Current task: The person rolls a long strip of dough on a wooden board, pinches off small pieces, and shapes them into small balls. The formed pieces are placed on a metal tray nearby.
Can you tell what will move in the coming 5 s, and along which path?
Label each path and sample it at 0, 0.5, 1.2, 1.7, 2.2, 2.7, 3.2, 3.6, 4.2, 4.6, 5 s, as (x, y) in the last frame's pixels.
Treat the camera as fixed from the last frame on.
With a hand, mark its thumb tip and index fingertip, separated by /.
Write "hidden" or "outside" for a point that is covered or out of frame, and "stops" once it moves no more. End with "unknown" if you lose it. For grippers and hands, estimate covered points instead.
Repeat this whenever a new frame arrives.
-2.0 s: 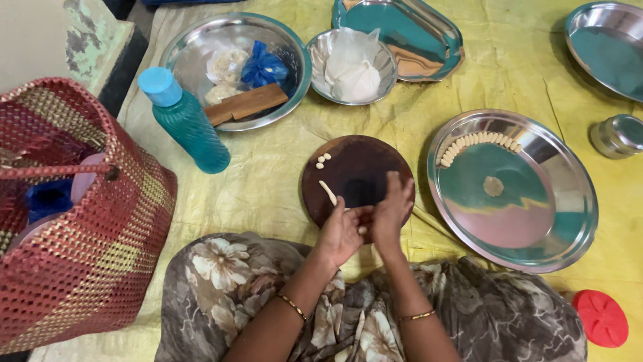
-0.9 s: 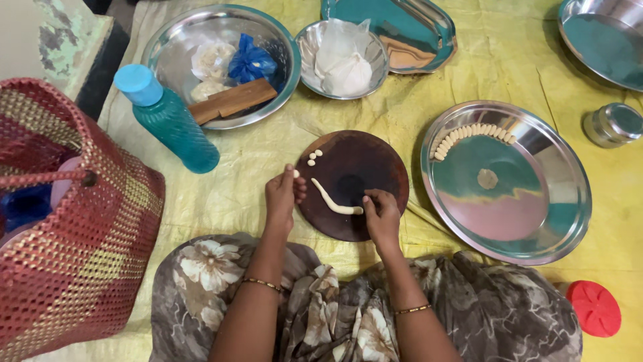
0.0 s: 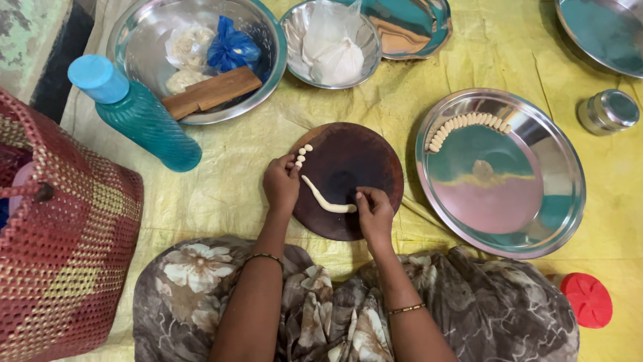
long dough strip: (323, 203) (326, 204) (329, 206) (348, 191) (346, 199) (335, 197) (338, 186) (339, 197) (339, 222) stops
small dough ball: hidden hidden hidden hidden hidden (359, 204) (356, 192) (338, 210) hidden hidden hidden
left hand: (296, 167)/(292, 157) (291, 168)/(290, 158) (318, 183)/(322, 193) (338, 186)/(339, 188) (348, 198)/(348, 202) (347, 196)/(346, 198) (342, 179)/(340, 164) (340, 179)/(359, 174) (339, 191)/(375, 186) (304, 188)/(346, 167) (334, 202)/(365, 186)
right hand: (359, 195)/(360, 190) (352, 201)/(357, 191) (334, 218)/(342, 209) (353, 202)/(360, 176) (350, 201)/(350, 192) (353, 203)/(356, 199) (356, 200)/(353, 193) (343, 211)/(341, 204) (352, 200)/(359, 173) (323, 236)/(328, 187) (336, 227)/(343, 183)

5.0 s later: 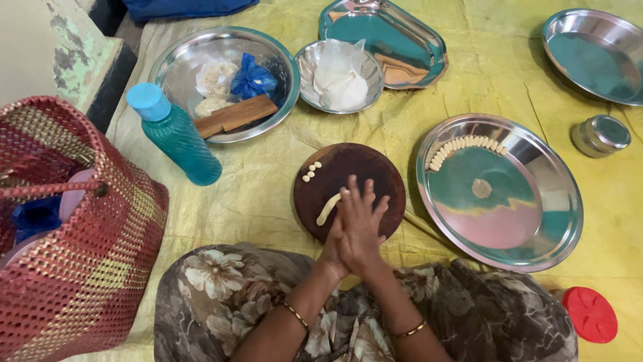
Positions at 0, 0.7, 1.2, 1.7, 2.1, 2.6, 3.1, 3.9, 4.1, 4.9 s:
left hand: (335, 205)/(364, 193) (340, 214)/(364, 199) (326, 236)/(357, 201) (340, 217)/(372, 205) (310, 204)/(356, 198) (304, 208)/(346, 193) (314, 236)/(348, 198) (307, 202)/(350, 192) (336, 216)/(367, 204) (355, 222)/(364, 219)
right hand: (336, 224)/(342, 187) (298, 248)/(306, 204) (343, 220)/(344, 188) (333, 224)/(342, 188) (329, 224)/(337, 192) (320, 220)/(333, 188) (321, 228)/(329, 200) (312, 234)/(329, 197) (328, 225)/(343, 192) (384, 198)/(390, 188)

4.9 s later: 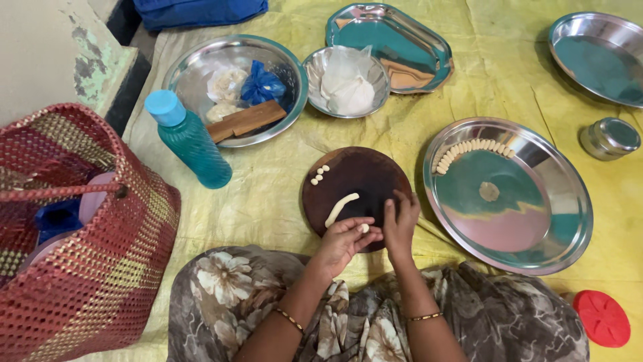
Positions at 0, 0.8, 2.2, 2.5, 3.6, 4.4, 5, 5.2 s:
small dough ball: (365, 228) (347, 215) (326, 206) (322, 201) (312, 188) stops
small dough ball: hidden hidden hidden hidden hidden hidden (357, 206) (370, 201)
left hand: (360, 225)/(370, 223) (346, 217)/(351, 212) (332, 206)/(332, 206) (319, 195)/(325, 208) (317, 192)/(304, 180) (350, 207)/(347, 207) stops
right hand: (390, 202)/(396, 192) (353, 221)/(350, 206) (358, 195)/(358, 194) (356, 202)/(351, 195) (359, 198)/(359, 187) (351, 207)/(349, 200) (353, 208)/(354, 203) (367, 203)/(368, 198)

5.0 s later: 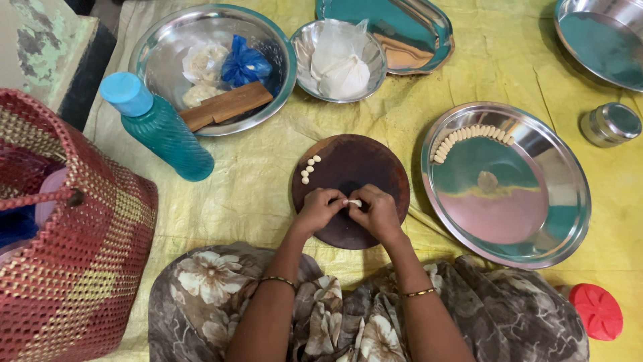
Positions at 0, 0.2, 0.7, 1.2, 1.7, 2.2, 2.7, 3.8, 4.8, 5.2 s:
long dough strip: (346, 202) (343, 203) (339, 208) (334, 214) (327, 222) stops
small dough ball: (356, 202) (369, 196) (329, 214) (335, 232) (349, 225) hidden hidden hidden hidden hidden
left hand: (346, 202)/(344, 202) (345, 202)/(342, 201) (318, 185)/(342, 177) (320, 204)/(356, 192) (340, 213)/(370, 207) (352, 217)/(368, 215) (342, 224)/(383, 211) (317, 210)/(363, 195) (322, 223)/(372, 206) (340, 224)/(374, 210)
right hand: (351, 204)/(352, 199) (365, 198)/(367, 192) (342, 218)/(335, 207) (340, 232)/(343, 224) (358, 224)/(357, 224) (354, 219)/(357, 189) (343, 240)/(355, 204) (334, 265)/(340, 216) (299, 299)/(304, 245) (326, 262)/(341, 212)

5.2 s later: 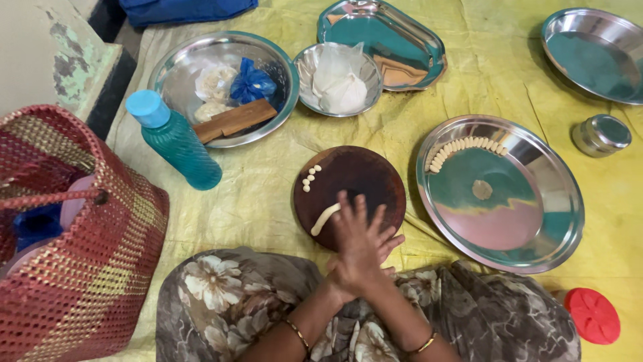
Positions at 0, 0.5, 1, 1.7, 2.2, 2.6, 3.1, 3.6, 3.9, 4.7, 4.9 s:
long dough strip: (323, 217) (323, 217) (323, 217) (323, 217) (323, 217) (323, 217) (323, 217) (323, 217) (325, 212) (337, 222) (330, 224)
small dough ball: hidden hidden hidden (354, 243) (315, 205) (301, 197) stops
left hand: (335, 222)/(369, 212) (327, 214)/(371, 205) (317, 212)/(364, 201) (347, 226)/(360, 228) (311, 197)/(320, 211) (304, 201)/(300, 195) (306, 201)/(299, 192) (304, 197)/(299, 196) (334, 215)/(325, 210) (345, 221)/(347, 229) (344, 218)/(346, 224)
right hand: (321, 256)/(335, 210) (340, 251)/(350, 208) (334, 255)/(342, 211) (383, 217)/(390, 191) (365, 214)/(372, 200) (354, 217)/(359, 204) (357, 216)/(356, 207) (357, 218)/(358, 208) (356, 219)/(357, 210) (347, 226)/(345, 215) (348, 223)/(347, 216)

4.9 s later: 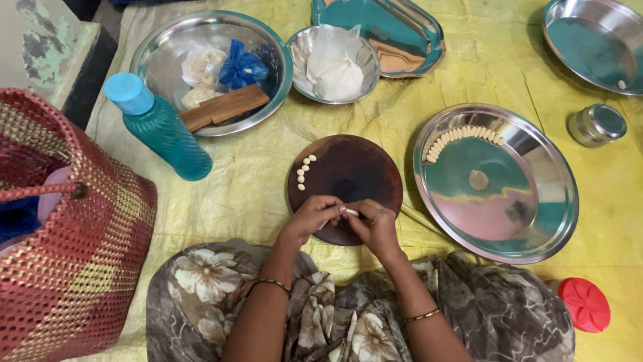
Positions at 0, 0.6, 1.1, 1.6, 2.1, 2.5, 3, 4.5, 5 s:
long dough strip: (332, 216) (343, 199) (349, 198) (355, 196) (362, 194) stops
small dough ball: (352, 211) (359, 199) (335, 219) hidden hidden hidden hidden hidden hidden
left hand: (344, 208)/(345, 215) (343, 196)/(339, 181) (326, 189)/(348, 178) (326, 208)/(363, 193) (322, 205)/(369, 194) (327, 214)/(362, 192) (330, 248)/(357, 196) (337, 218)/(371, 201) (343, 218)/(370, 205)
right hand: (348, 214)/(347, 207) (362, 205)/(360, 201) (355, 206)/(356, 197) (329, 231)/(340, 189) (331, 239)/(343, 193) (302, 279)/(302, 228) (322, 269)/(313, 221) (339, 239)/(347, 198) (336, 242)/(341, 202)

